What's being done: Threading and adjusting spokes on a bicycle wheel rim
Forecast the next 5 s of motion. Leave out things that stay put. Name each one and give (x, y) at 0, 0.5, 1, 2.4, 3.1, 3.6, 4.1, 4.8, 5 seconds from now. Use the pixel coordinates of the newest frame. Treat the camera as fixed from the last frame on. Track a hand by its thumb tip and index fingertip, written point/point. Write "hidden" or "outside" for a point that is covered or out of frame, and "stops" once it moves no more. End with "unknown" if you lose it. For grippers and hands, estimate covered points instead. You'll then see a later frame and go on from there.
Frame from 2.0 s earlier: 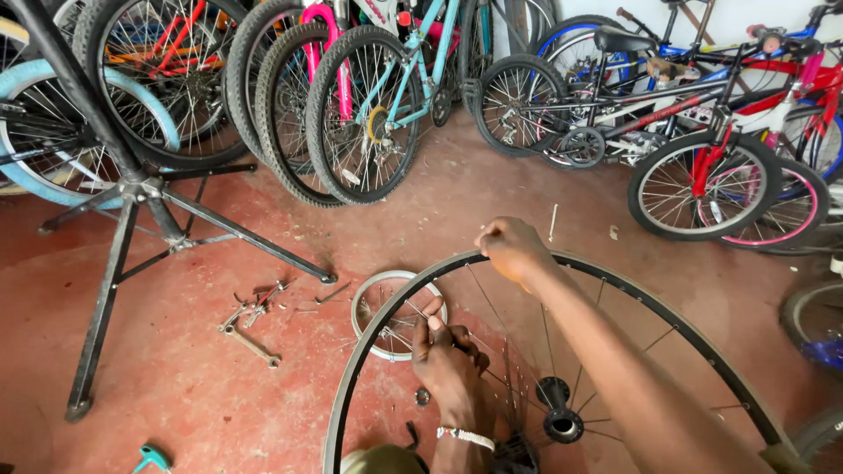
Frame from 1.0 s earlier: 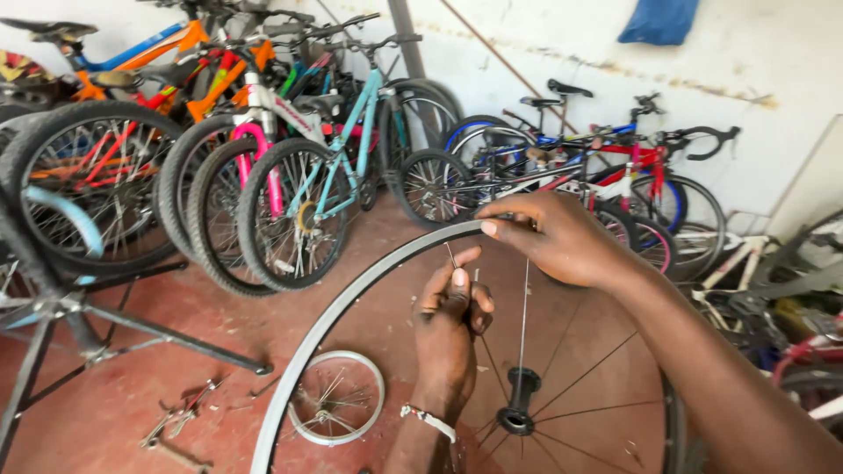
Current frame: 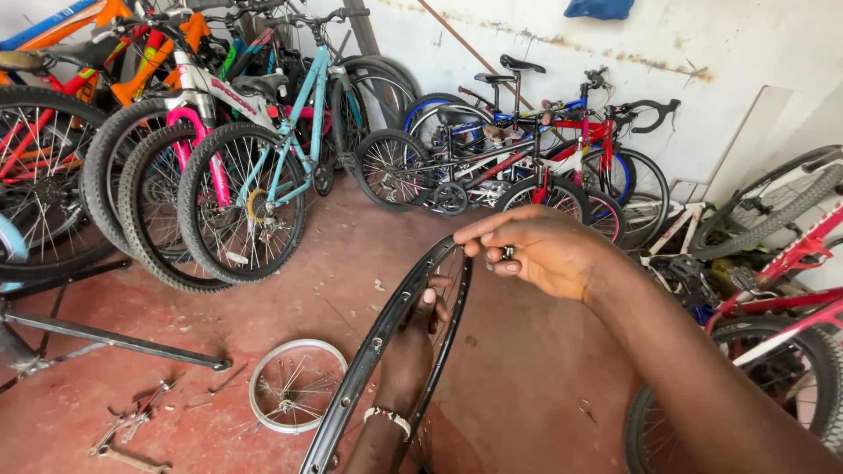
partly laced black and silver bicycle wheel: (393, 369) (393, 366) (392, 376) (397, 387) stops
left hand: (429, 290)/(448, 285) (428, 291)/(449, 287) (431, 292)/(453, 289) (438, 303)/(459, 289) stops
right hand: (493, 245)/(463, 241) (456, 231)/(448, 229) (451, 251)/(440, 242) (452, 265)/(440, 256) (454, 267)/(450, 263) (445, 263)/(459, 261) (440, 264)/(449, 258) (437, 271)/(438, 263) (433, 269)/(452, 265)

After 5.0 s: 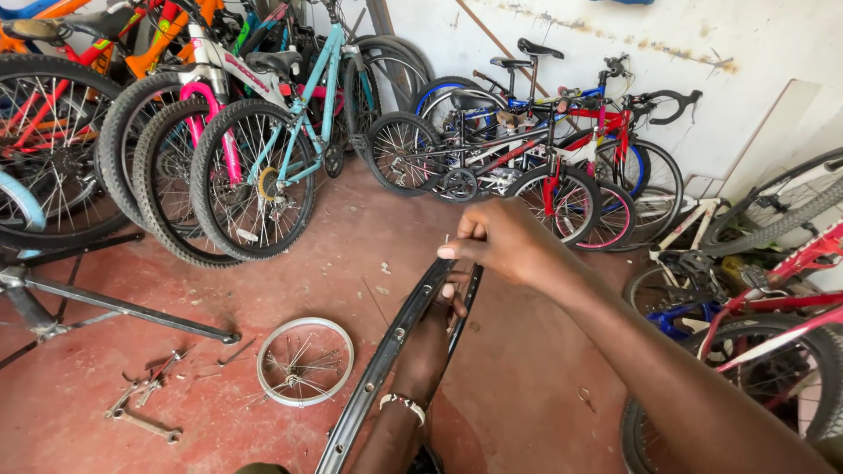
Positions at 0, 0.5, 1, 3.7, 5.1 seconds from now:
partly laced black and silver bicycle wheel: (403, 371) (408, 371) (413, 371) (397, 447) (411, 412)
left hand: (450, 287)/(468, 281) (455, 291)/(471, 287) (458, 294)/(477, 288) (405, 396)/(389, 395) (412, 391)/(395, 379)
right hand: (450, 255)/(469, 252) (460, 251)/(469, 250) (473, 260)/(472, 258) outside (511, 416)/(515, 422)

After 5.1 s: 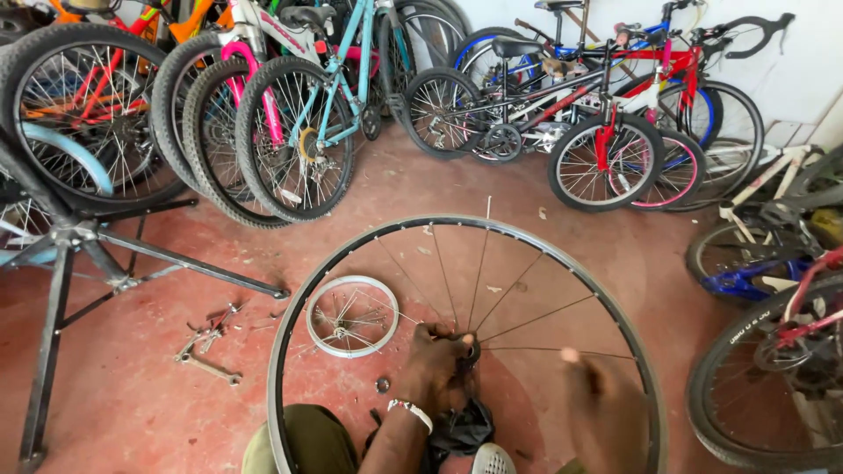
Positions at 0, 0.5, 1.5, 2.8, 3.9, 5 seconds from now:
left hand: (464, 342)/(446, 331) (460, 344)/(456, 338) (463, 348)/(462, 347) (477, 365)/(466, 367) (472, 371)/(460, 363) (472, 371)/(455, 366)
right hand: (572, 364)/(575, 371) (474, 374)/(466, 370) (486, 371)/(482, 362) (472, 396)/(473, 413) (477, 396)/(494, 419) (477, 378)/(478, 383)

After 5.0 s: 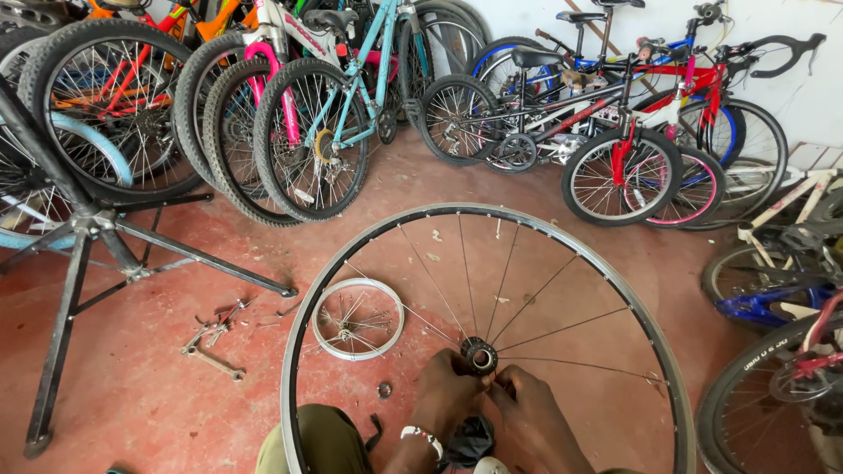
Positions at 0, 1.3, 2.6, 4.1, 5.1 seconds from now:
partly laced black and silver bicycle wheel: (483, 359) (483, 362) (482, 366) (486, 381) (490, 378)
left hand: (486, 381)/(469, 376) (483, 384)/(473, 372) (487, 403)/(481, 382) (467, 399)/(482, 386) (473, 399)/(479, 375)
right hand: (490, 389)/(491, 395) (488, 402)/(482, 369) (491, 388)/(494, 388) (506, 387)/(504, 368) (505, 388)/(506, 376)

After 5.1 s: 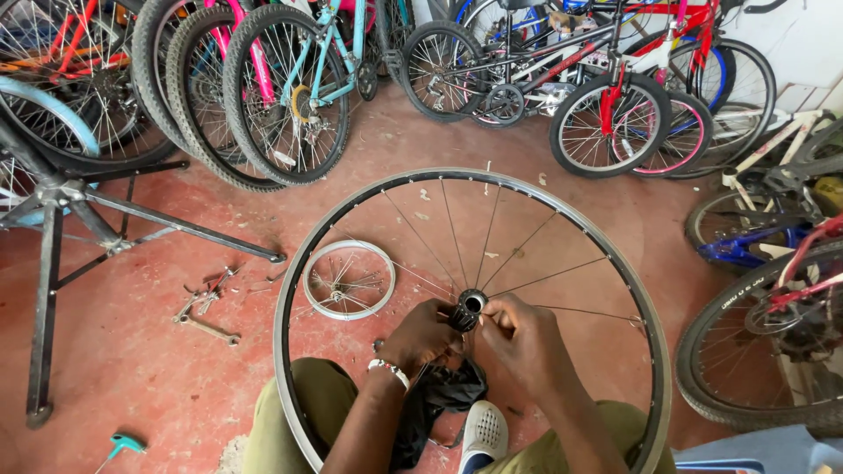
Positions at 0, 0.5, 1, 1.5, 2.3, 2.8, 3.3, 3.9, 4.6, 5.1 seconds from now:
left hand: (456, 342)/(462, 320) (458, 347)/(466, 320) (470, 342)/(462, 308) (474, 339)/(467, 309) (484, 330)/(470, 313) (468, 343)/(473, 324) (471, 332)/(472, 320) (474, 331)/(472, 322) (480, 331)/(469, 320) (485, 328)/(474, 322)
right hand: (485, 327)/(486, 316) (488, 330)/(494, 323) (511, 269)/(521, 257) (543, 211)/(551, 211) (508, 264)/(502, 287) (489, 265)/(484, 303) (475, 292)/(470, 274) (485, 290)/(488, 301) (485, 296)/(490, 295) (490, 303)/(489, 284)

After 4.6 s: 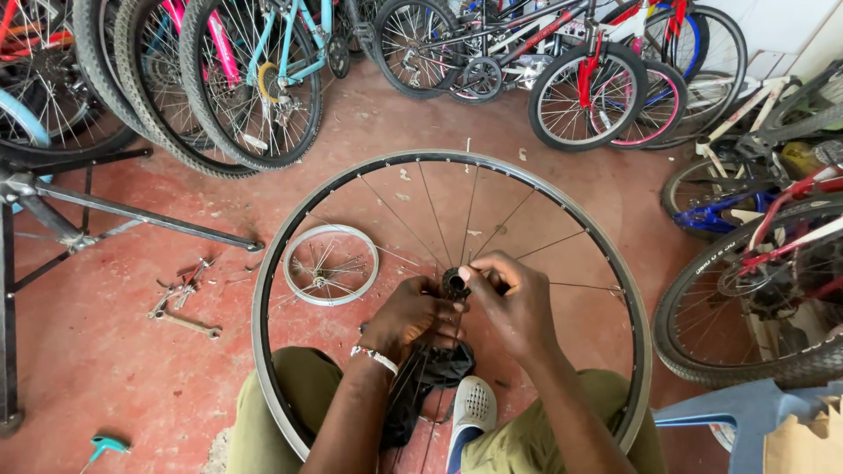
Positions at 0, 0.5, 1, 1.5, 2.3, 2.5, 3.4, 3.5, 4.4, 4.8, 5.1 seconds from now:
left hand: (461, 308)/(449, 298) (465, 305)/(454, 300) (467, 301)/(452, 298) (459, 301)/(442, 285) (448, 307)/(444, 290) (449, 307)/(444, 291) (464, 297)/(450, 285) (463, 297)/(447, 284) (450, 305)/(447, 289) (456, 305)/(452, 288) (464, 291)/(456, 287)
right hand: (463, 272)/(468, 271) (468, 279)/(466, 260) (498, 303)/(491, 294) (454, 333)/(453, 327) (451, 316)/(444, 312) (453, 312)/(454, 314) (457, 315)/(465, 315) (459, 310)/(463, 309) (453, 312)/(460, 312) (463, 309)/(468, 315) (464, 298)/(468, 297)

